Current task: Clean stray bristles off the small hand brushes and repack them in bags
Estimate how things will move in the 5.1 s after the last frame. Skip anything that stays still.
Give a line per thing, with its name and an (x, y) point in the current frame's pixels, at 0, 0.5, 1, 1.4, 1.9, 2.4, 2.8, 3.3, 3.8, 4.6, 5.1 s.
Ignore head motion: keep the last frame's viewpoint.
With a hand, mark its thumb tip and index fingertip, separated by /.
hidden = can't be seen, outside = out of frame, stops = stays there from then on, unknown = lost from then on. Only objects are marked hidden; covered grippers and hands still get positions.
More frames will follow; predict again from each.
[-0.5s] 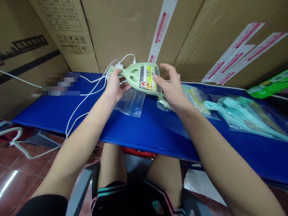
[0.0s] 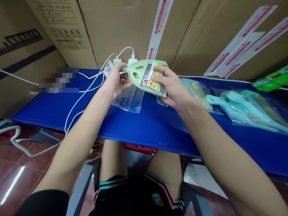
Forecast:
green hand brush: (140, 74) (156, 63) (154, 68) (151, 76) (155, 76) (155, 80) (155, 78) (150, 80) (145, 83) (147, 74) (149, 68)
green dustpan: (144, 76) (161, 66) (159, 69) (156, 76) (161, 76) (160, 78) (161, 76) (157, 76) (151, 82) (153, 76) (155, 72)
yellow-green label card: (153, 77) (169, 69) (167, 71) (167, 77) (171, 77) (169, 78) (168, 77) (162, 78) (154, 83) (154, 81) (157, 78)
clear plastic bag: (129, 99) (129, 99) (130, 98) (129, 91) (127, 83) (128, 85) (130, 91) (127, 94) (125, 87) (131, 71) (132, 62)
right hand: (148, 77)/(150, 70) (161, 70)/(165, 62) (158, 74)/(165, 63) (157, 81)/(159, 69) (162, 82)/(164, 69) (163, 86)/(161, 71) (162, 85)/(162, 71) (158, 87)/(156, 73) (149, 89)/(149, 76) (148, 87)/(148, 72) (146, 82)/(150, 69)

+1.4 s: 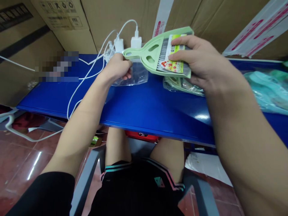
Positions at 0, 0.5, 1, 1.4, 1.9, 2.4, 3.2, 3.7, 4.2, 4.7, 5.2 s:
green hand brush: (157, 55) (162, 54) (161, 59) (162, 57) (155, 59) (149, 65) (151, 54) (154, 46) (168, 26) (164, 31) (166, 30)
green dustpan: (163, 55) (169, 53) (168, 56) (170, 54) (164, 54) (156, 63) (159, 55) (162, 50) (175, 28) (172, 31) (173, 33)
yellow-green label card: (176, 54) (182, 53) (178, 55) (178, 54) (170, 55) (160, 64) (160, 62) (164, 57) (181, 39) (178, 40) (177, 43)
clear plastic bag: (131, 73) (128, 63) (130, 65) (132, 73) (129, 76) (127, 68) (133, 45) (134, 30) (132, 18) (138, 21) (153, 7)
left hand: (131, 70)/(131, 69) (125, 60)/(124, 60) (124, 53)/(122, 58) (130, 61)/(128, 64) (132, 63)/(128, 66) (129, 60)/(129, 65) (145, 54)/(142, 59) (151, 54)/(153, 54) (131, 25)/(127, 30) (152, 44)/(151, 37) (158, 42)/(155, 46)
right hand: (163, 61)/(167, 45) (169, 61)/(174, 43) (171, 67)/(170, 47) (169, 66)/(170, 47) (165, 68)/(163, 49) (155, 71)/(154, 56) (153, 69)/(153, 51) (150, 64)/(156, 46) (166, 48)/(184, 28) (166, 52)/(182, 27) (164, 51)/(179, 28)

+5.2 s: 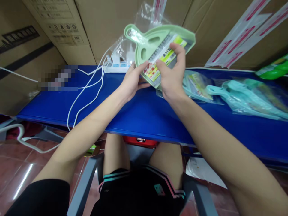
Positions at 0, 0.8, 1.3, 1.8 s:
green hand brush: (155, 49) (152, 54) (143, 53) (144, 48)
green dustpan: (161, 51) (157, 58) (150, 56) (149, 51)
yellow-green label card: (165, 59) (160, 64) (153, 58) (155, 55)
clear plastic bag: (142, 36) (143, 47) (134, 46) (134, 45)
left hand: (149, 59)/(147, 61) (152, 65)/(151, 65) unknown
right hand: (155, 65)/(166, 47) (156, 64)/(179, 47) (162, 57)/(156, 61) (165, 50)/(158, 57)

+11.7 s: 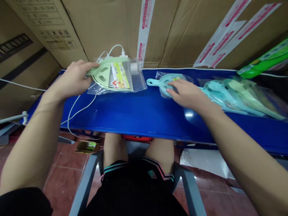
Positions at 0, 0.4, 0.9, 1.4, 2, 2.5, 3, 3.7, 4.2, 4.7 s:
green dustpan and brush set: (110, 75) (136, 71) (135, 78) (136, 77) (137, 77) (137, 77) (139, 73) (137, 69) (139, 68) (143, 67)
yellow-green label card: (120, 76) (143, 72) (142, 83) (142, 82) (142, 82) (143, 83) (146, 79) (142, 79) (145, 77) (150, 75)
clear plastic bag: (124, 77) (142, 72) (140, 80) (141, 80) (141, 80) (142, 80) (143, 75) (141, 73) (135, 72) (122, 71)
left hand: (97, 80)/(102, 66) (116, 76)/(124, 61) (117, 82)/(125, 64) (117, 83)/(125, 66) stops
right hand: (165, 88)/(163, 85) (156, 65)/(152, 65) (150, 77)/(154, 78) (148, 69)/(150, 76) (148, 77)/(151, 79) (143, 79)/(148, 81) (144, 78)/(147, 78) (141, 78)/(142, 75) (146, 76)/(145, 75) (150, 73)/(150, 73)

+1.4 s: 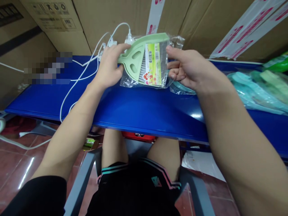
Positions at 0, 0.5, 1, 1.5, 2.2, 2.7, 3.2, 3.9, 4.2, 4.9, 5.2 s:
green dustpan and brush set: (144, 61) (145, 61) (145, 62) (149, 54) (146, 51) (148, 49) (154, 47) (159, 44) (153, 49) (144, 51) (124, 38)
yellow-green label card: (153, 64) (153, 65) (154, 66) (160, 58) (156, 56) (159, 54) (167, 51) (174, 46) (165, 51) (162, 56) (175, 58)
clear plastic bag: (151, 62) (151, 62) (153, 63) (155, 55) (152, 51) (146, 49) (128, 51) (128, 79) (125, 78) (127, 80) (127, 80)
right hand: (161, 50)/(161, 60) (159, 61)/(164, 64) (152, 64)/(158, 67) (154, 62)/(158, 61) (151, 61)/(152, 57) (157, 59)/(156, 57) (163, 56)/(163, 54) (169, 53)/(171, 51) (163, 57)/(165, 56) (160, 62)/(156, 56) (167, 67)/(171, 63)

